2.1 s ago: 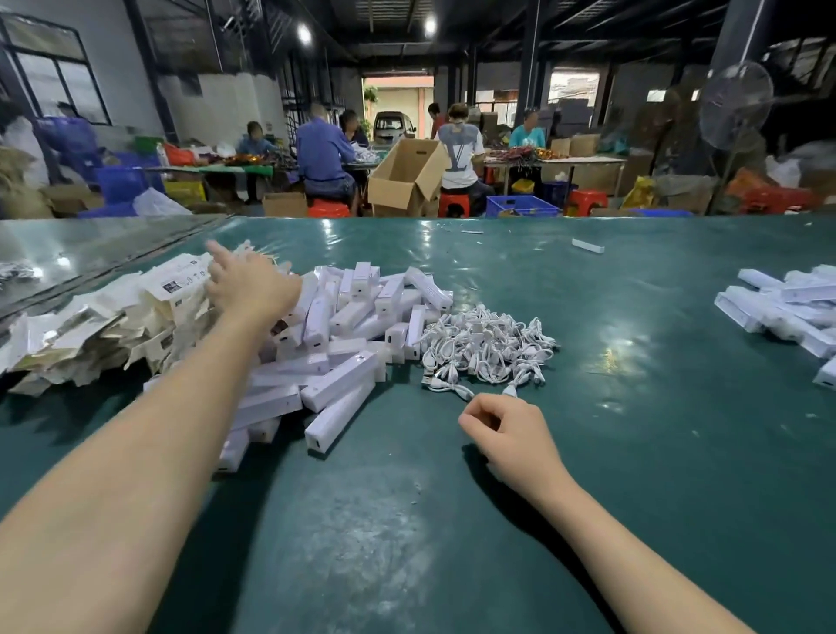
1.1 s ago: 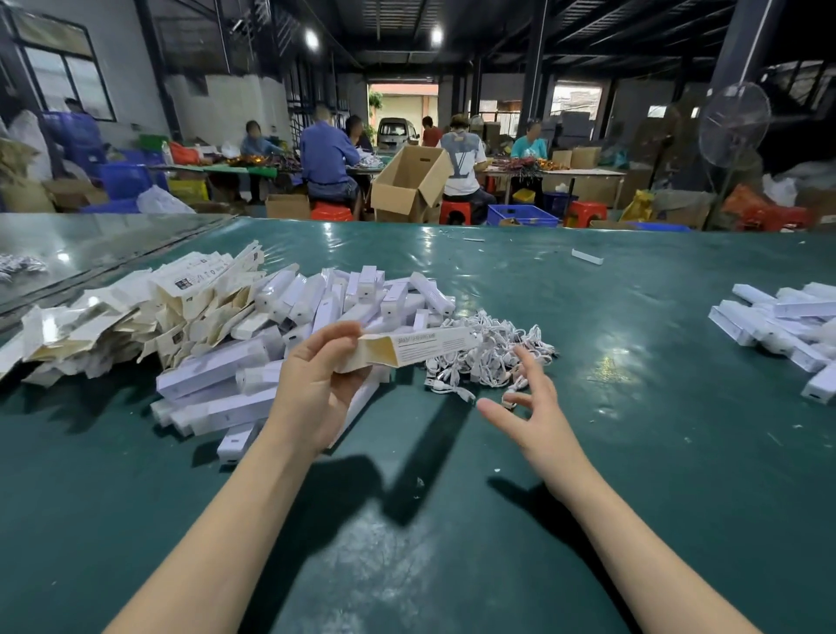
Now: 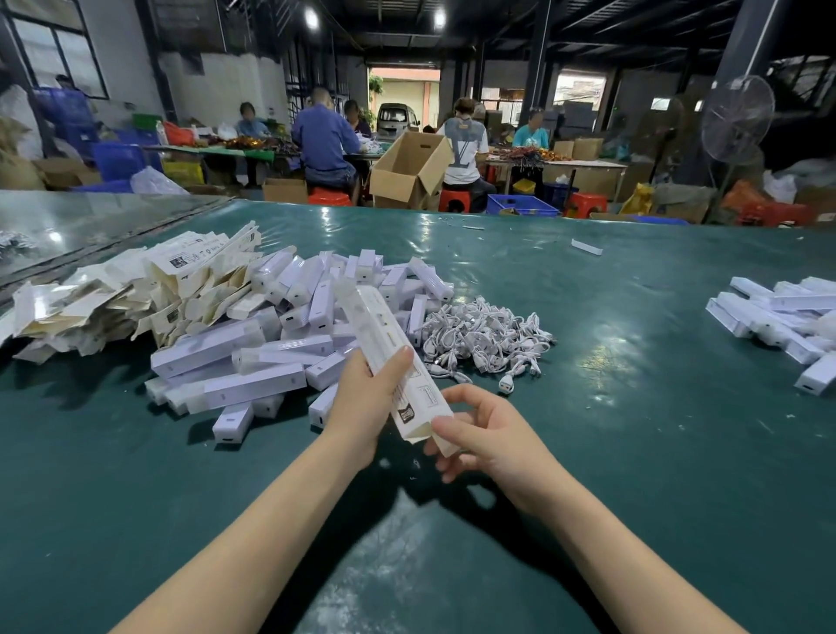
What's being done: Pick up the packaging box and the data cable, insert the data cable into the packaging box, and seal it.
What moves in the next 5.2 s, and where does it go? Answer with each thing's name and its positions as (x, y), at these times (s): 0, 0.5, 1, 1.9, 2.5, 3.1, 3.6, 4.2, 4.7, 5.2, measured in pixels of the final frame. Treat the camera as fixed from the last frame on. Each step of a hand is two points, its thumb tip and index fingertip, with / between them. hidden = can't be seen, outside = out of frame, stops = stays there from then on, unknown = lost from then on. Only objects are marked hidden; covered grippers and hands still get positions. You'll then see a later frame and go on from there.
white printed packaging box: (392, 359) (400, 334) (398, 334) (385, 322) (393, 344) (389, 313) (495, 407) (426, 434) (434, 418) (361, 416)
white plastic light bar: (334, 366) (334, 366) (334, 366) (334, 366) (334, 366) (334, 366) (350, 354) (415, 343) (452, 389) (472, 409)
left hand: (405, 347)/(408, 345) (428, 352)/(434, 353) (427, 364)/(444, 365) (439, 368)/(445, 363) (442, 375)/(451, 372) (441, 373)/(432, 359) (351, 357)/(332, 333) (380, 334)/(387, 366) (459, 427)/(419, 406) (426, 404)/(410, 383)
right hand: (425, 419)/(424, 409) (441, 399)/(425, 410) (435, 417)/(440, 416) (452, 406)/(468, 390) (464, 405)/(485, 399) (457, 398)/(466, 382) (500, 369)/(528, 352) (471, 383)/(482, 383) (470, 396)/(472, 376) (499, 388)/(503, 371)

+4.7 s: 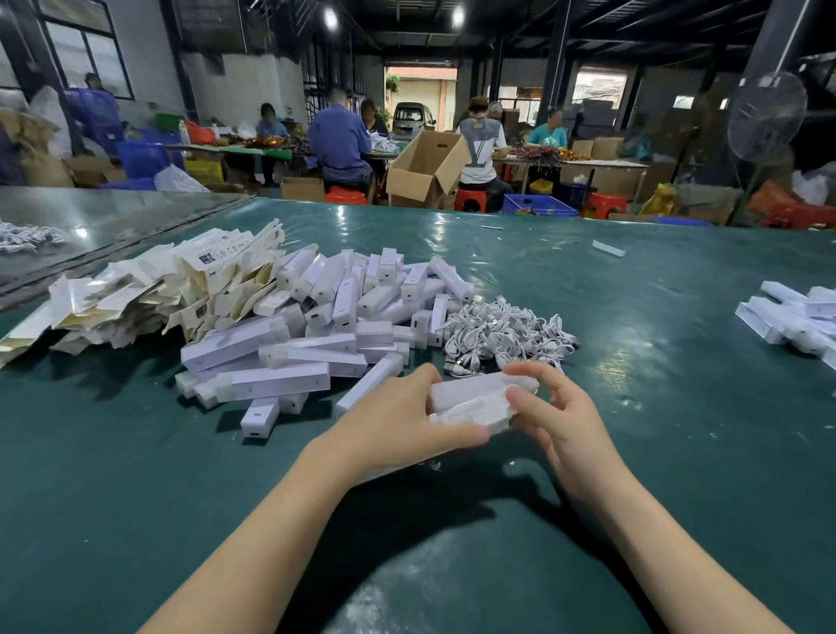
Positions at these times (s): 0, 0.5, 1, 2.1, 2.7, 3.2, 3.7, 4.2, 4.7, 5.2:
white printed packaging box: (460, 418) (385, 414) (378, 421) (378, 414) (377, 405) (379, 418) (391, 411) (402, 408) (388, 415) (381, 433)
white plastic light bar: (481, 390) (499, 411) (518, 427) (530, 399) (522, 411) (517, 407) (508, 385) hidden hidden hidden
left hand: (486, 428)/(444, 406) (451, 404)/(434, 383) (428, 416)/(476, 377) (434, 415)/(467, 393) (420, 419)/(470, 425) (444, 418)/(496, 385) (476, 403)/(477, 345) (483, 376)/(482, 349) (468, 412)/(484, 353) (471, 421)/(515, 408)
right hand: (496, 397)/(499, 377) (524, 390)/(529, 373) (547, 426)/(517, 398) (542, 395)/(535, 397) (540, 396)/(538, 402) (538, 393)/(541, 400) (520, 369)/(541, 374) (493, 388)/(511, 388) (446, 434)/(440, 417) (543, 399)/(516, 370)

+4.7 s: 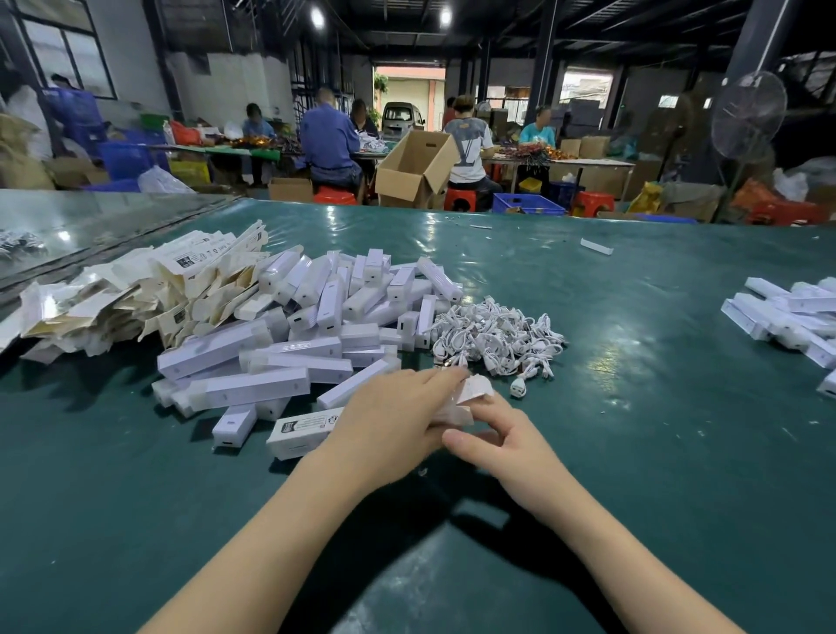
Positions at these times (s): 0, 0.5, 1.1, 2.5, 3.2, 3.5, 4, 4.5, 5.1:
white printed packaging box: (372, 421) (366, 440) (359, 450) (367, 423) stops
coiled white data cable: hidden (516, 385) (497, 378) (486, 372) (470, 388) (471, 387) (467, 382) hidden hidden
left hand: (455, 416)/(470, 355) (458, 425)/(502, 411) (457, 437)/(465, 381) (472, 402)/(462, 361) (468, 396)/(443, 360) (469, 393)/(444, 358) (468, 396)/(448, 361) (461, 400)/(447, 357) (459, 401)/(450, 375)
right hand: (432, 440)/(425, 423) (532, 401)/(504, 371) (512, 414)/(477, 365) (472, 374)/(486, 364) (456, 389)/(451, 368) (457, 386)/(449, 365) (463, 391)/(447, 356) (460, 397)/(433, 347) (457, 392)/(470, 325)

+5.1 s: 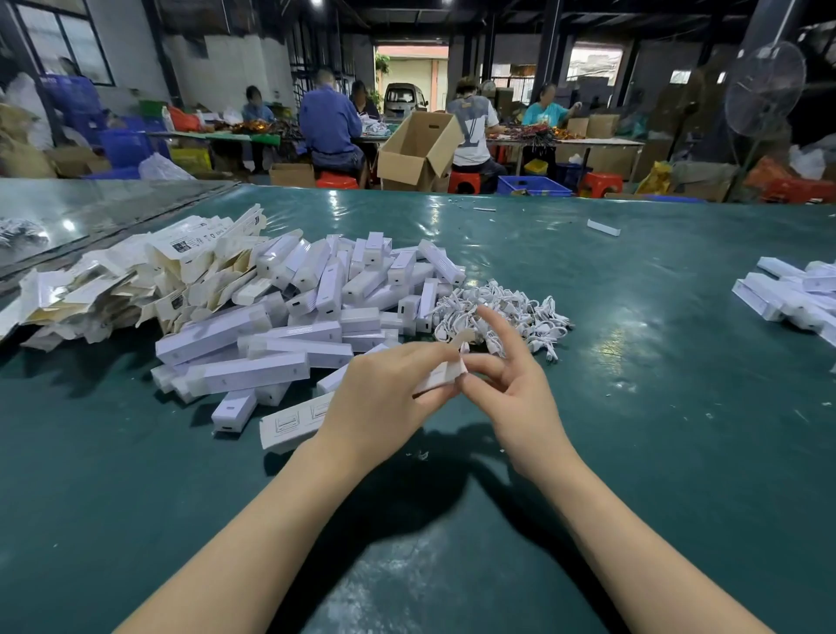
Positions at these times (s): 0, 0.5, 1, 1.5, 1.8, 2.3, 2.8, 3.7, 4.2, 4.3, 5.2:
white printed packaging box: (362, 404) (362, 405) (358, 411) (371, 393) (367, 404) (372, 404) (375, 401) (373, 410) (394, 386) (433, 321) (618, 309)
left hand: (460, 384)/(451, 357) (463, 380)/(459, 369) (450, 402)/(447, 367) (463, 393)/(455, 355) (465, 400)/(455, 372) (475, 397)/(456, 363) (470, 394)/(448, 360) (458, 381)/(455, 330) (446, 385)/(442, 341) (444, 372)/(423, 326) (378, 355)/(372, 319)
right hand: (459, 375)/(472, 306) (448, 387)/(453, 351) (456, 389)/(464, 384) (461, 370)/(461, 367) (461, 385)/(458, 391) (454, 381)/(462, 366) (469, 368)/(461, 358) (458, 365)/(447, 329) (461, 387)/(446, 356) (500, 345)/(492, 319) (578, 329)/(578, 305)

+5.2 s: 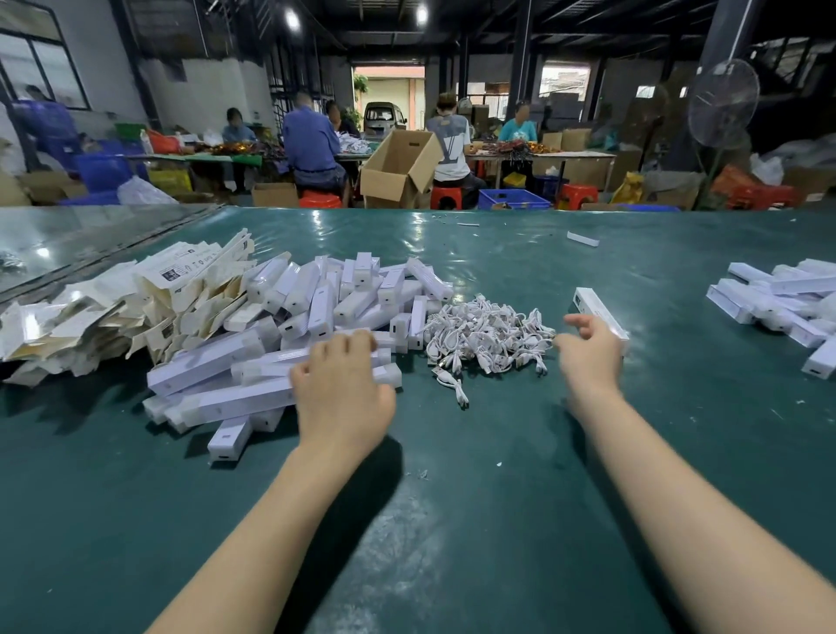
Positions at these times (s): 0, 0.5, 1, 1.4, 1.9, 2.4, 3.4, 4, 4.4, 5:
white printed packaging box: hidden hidden hidden (242, 279) (245, 263) (491, 349) (498, 359) (501, 365) (490, 365) (511, 367)
left hand: (373, 375)/(366, 339) (305, 332)/(295, 300) (245, 284)/(239, 290) (253, 318)/(260, 296) (221, 257)/(223, 259) (410, 362)/(414, 358) (431, 395)/(426, 389) (424, 394)/(431, 373) (424, 374)/(419, 365) (433, 382)/(426, 350)
right hand: (565, 340)/(563, 317) (497, 380)/(481, 373) (473, 383)/(462, 386) (466, 388)/(455, 390) (466, 392)/(455, 395) (468, 338)/(455, 349) (472, 378)/(468, 350) (498, 343)/(499, 351) (484, 342)/(473, 337) (491, 336)/(485, 353)

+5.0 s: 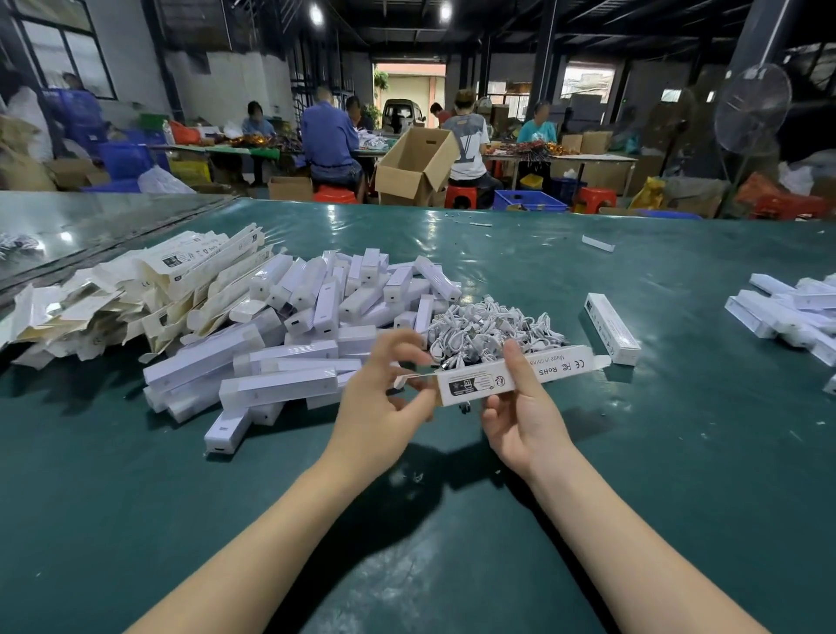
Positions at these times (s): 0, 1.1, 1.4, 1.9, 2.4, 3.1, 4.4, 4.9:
white printed packaging box: (515, 374) (528, 368) (532, 366) (515, 363) (532, 367) (499, 406) (517, 407) (357, 318)
white plastic light bar: (278, 388) (278, 388) (278, 388) (278, 388) (272, 389) (363, 320) hidden hidden
left hand: (433, 385)/(427, 352) (442, 387)/(433, 390) (432, 384)/(425, 382) (466, 411)/(418, 360) (381, 365)/(372, 355) (383, 331)/(382, 300) (431, 371)/(439, 378) (307, 310)/(279, 308)
right hand: (495, 340)/(489, 358) (512, 336)/(500, 355) (502, 338)/(494, 348) (453, 356)/(468, 359) (528, 323)/(531, 342) (416, 415)/(445, 368) (435, 413)/(468, 384) (523, 360)/(504, 343)

